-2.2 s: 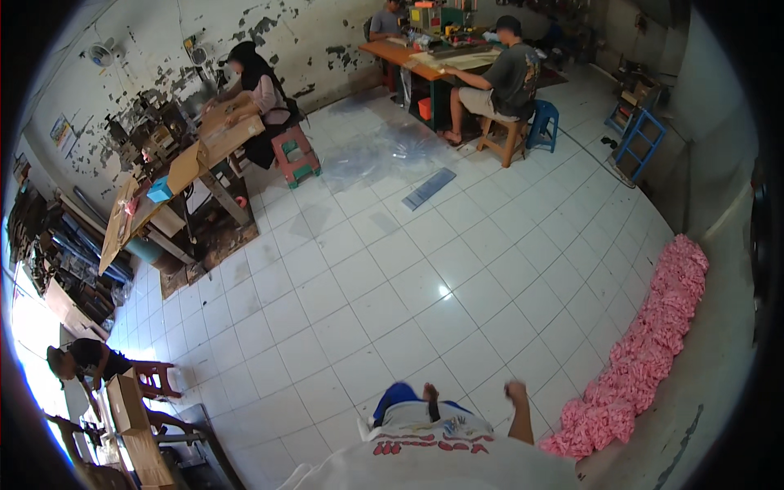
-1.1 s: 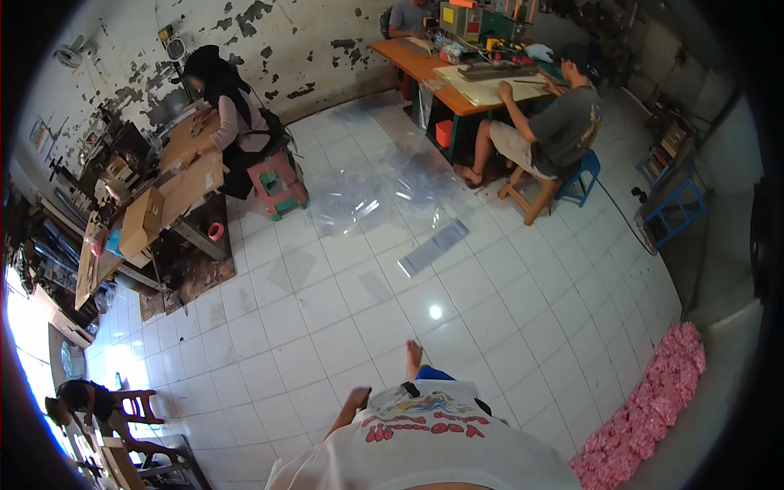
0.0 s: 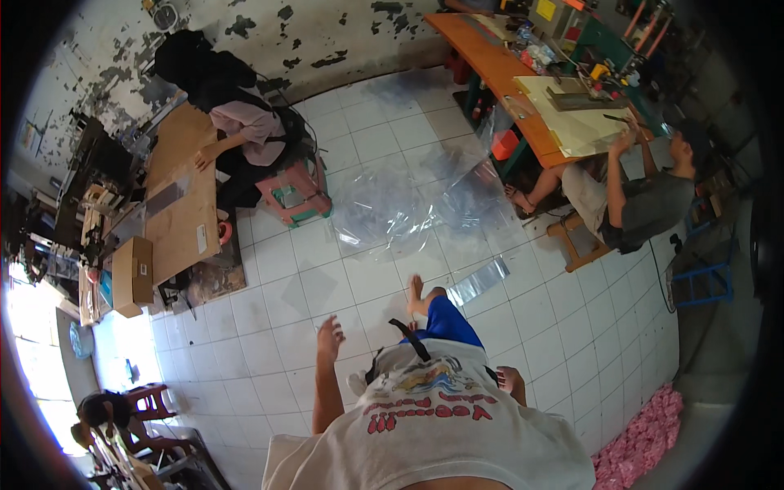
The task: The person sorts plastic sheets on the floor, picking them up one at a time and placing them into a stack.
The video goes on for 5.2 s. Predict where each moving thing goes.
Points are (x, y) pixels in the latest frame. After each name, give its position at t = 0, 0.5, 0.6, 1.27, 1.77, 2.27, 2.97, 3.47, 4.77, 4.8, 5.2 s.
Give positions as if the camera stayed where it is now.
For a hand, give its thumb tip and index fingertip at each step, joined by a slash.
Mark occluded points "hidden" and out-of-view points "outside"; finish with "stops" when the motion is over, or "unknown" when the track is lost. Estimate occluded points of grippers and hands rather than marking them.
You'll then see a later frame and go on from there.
left hand: (330, 315)/(335, 312) (338, 179)/(343, 184) (341, 195)/(345, 202) (366, 207)/(367, 213) (329, 93)/(332, 96) (363, 100)/(365, 102) (365, 67)/(368, 68) (353, 47)/(353, 53) (365, 52)/(363, 57) (361, 57)/(360, 62) (359, 61)/(358, 64)
right hand: (498, 363)/(496, 364) (531, 265)/(529, 264) (527, 252)/(525, 253) (437, 174)/(437, 180) (441, 95)/(440, 100) (456, 44)/(456, 45) (435, 45)/(448, 35) (438, 44)/(452, 36) (429, 23)/(446, 24) stops

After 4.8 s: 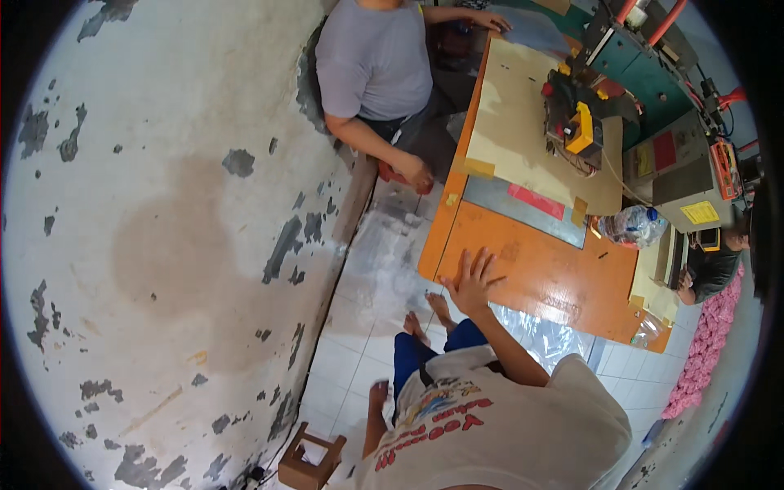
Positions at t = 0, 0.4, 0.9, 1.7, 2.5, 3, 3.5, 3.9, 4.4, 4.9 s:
stack of clear plastic sheets: (385, 257) (385, 257) (385, 257) (385, 257) (390, 270) (385, 271) (388, 274) (393, 265) (386, 261) (391, 259)
left hand: (387, 373)/(388, 372) (399, 385)/(397, 383) (359, 330)/(361, 329) (395, 302)/(384, 309) (377, 297)/(373, 303) (389, 288)/(390, 292) (366, 284)/(368, 283) (387, 284)/(384, 287) (389, 281)/(384, 281) (392, 270)/(380, 273)
right hand: (445, 274)/(471, 247) (438, 272)/(469, 241) (423, 326)/(434, 308) (403, 238)/(405, 233) (412, 246)/(413, 242) (397, 260)/(388, 250) (408, 270)/(396, 260) (410, 247)/(403, 232) (407, 258)/(399, 248) (412, 254)/(409, 239)

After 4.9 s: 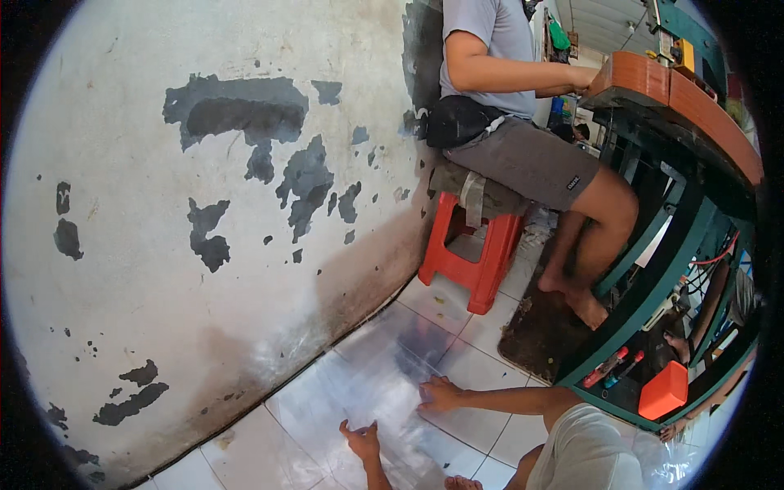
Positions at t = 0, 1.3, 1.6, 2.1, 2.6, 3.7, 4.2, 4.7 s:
stack of clear plastic sheets: (380, 404) (384, 401) (384, 390) (396, 393) (387, 407) (391, 405) (388, 398) (385, 406)
left hand: (376, 420)/(350, 418) (375, 424)/(376, 427) (378, 394)/(373, 395) (386, 400)/(382, 400) (386, 417)/(380, 420) (335, 421)/(304, 426) (348, 420)/(316, 426) (354, 420)/(322, 431)
right hand: (422, 406)/(424, 382) (446, 392)/(447, 389) (448, 361)/(452, 359) (429, 361)/(433, 342) (433, 390)/(434, 369) (439, 349)/(451, 327) (427, 365)/(438, 339) (405, 383)/(421, 351)

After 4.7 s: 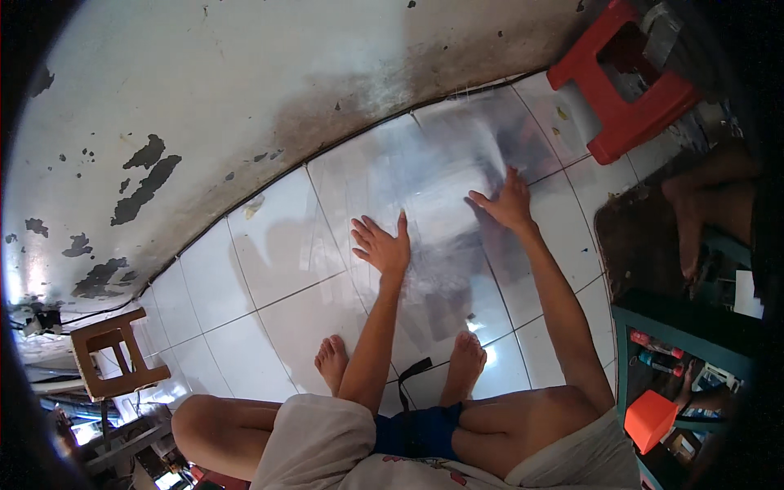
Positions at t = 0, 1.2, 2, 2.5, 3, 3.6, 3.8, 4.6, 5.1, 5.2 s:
stack of clear plastic sheets: (443, 208) (423, 228) (437, 209) (395, 146) (437, 176) (436, 140) (454, 198) (450, 134) (447, 123) (442, 161)
left hand: (400, 214)/(358, 215) (344, 225)/(339, 225) (405, 213)/(373, 214) (342, 189)/(351, 170) (356, 183)/(345, 162) (334, 152)/(326, 137) (390, 169)/(387, 162) (362, 156)/(361, 145) (371, 154)/(348, 131) (384, 175)/(369, 160)
right hand: (478, 191)/(514, 161) (484, 211)/(498, 198) (473, 194)/(479, 191) (502, 115)/(492, 78) (520, 173)/(519, 160) (561, 145)/(560, 129) (528, 170)/(524, 163) (535, 148)/(551, 122) (521, 157)/(543, 127) (504, 174)/(520, 153)

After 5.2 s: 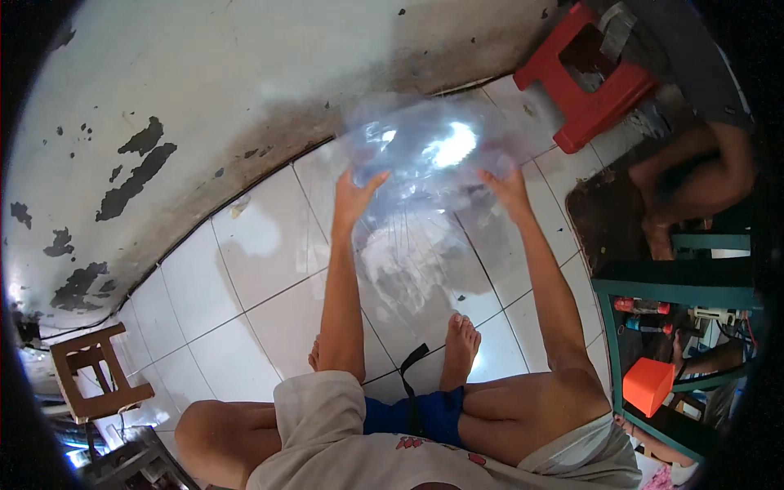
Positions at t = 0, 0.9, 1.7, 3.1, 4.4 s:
stack of clear plastic sheets: (429, 149) (446, 129) (433, 161) (431, 207) (419, 216)
left hand: (379, 162)/(364, 150) (387, 146)/(376, 144) (383, 169)/(376, 170) (383, 197)/(381, 198) (377, 206)/(369, 201)
right hand: (483, 159)/(496, 142) (511, 137)/(515, 128) (504, 144)/(509, 129) (485, 176)/(494, 157) (465, 212)/(464, 213)

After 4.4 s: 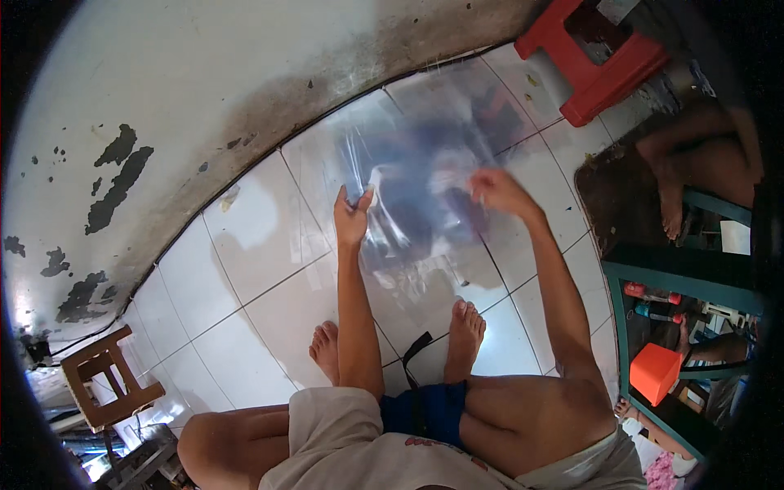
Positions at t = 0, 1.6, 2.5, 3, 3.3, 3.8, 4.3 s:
stack of clear plastic sheets: (416, 196) (417, 195) (427, 196) (437, 199) (446, 208) (450, 223) (451, 176)
left hand: (370, 188)/(361, 182) (370, 199)/(359, 188) (369, 188)/(358, 168) (387, 197)/(378, 190) (392, 204)/(388, 201) (397, 205)/(395, 201) (416, 184)/(390, 181)
right hand: (466, 191)/(466, 193) (475, 188)/(490, 164) (511, 173)/(521, 153) (520, 185)/(532, 177) (510, 193)/(514, 191) (521, 190)/(516, 187) (486, 182)/(510, 171)

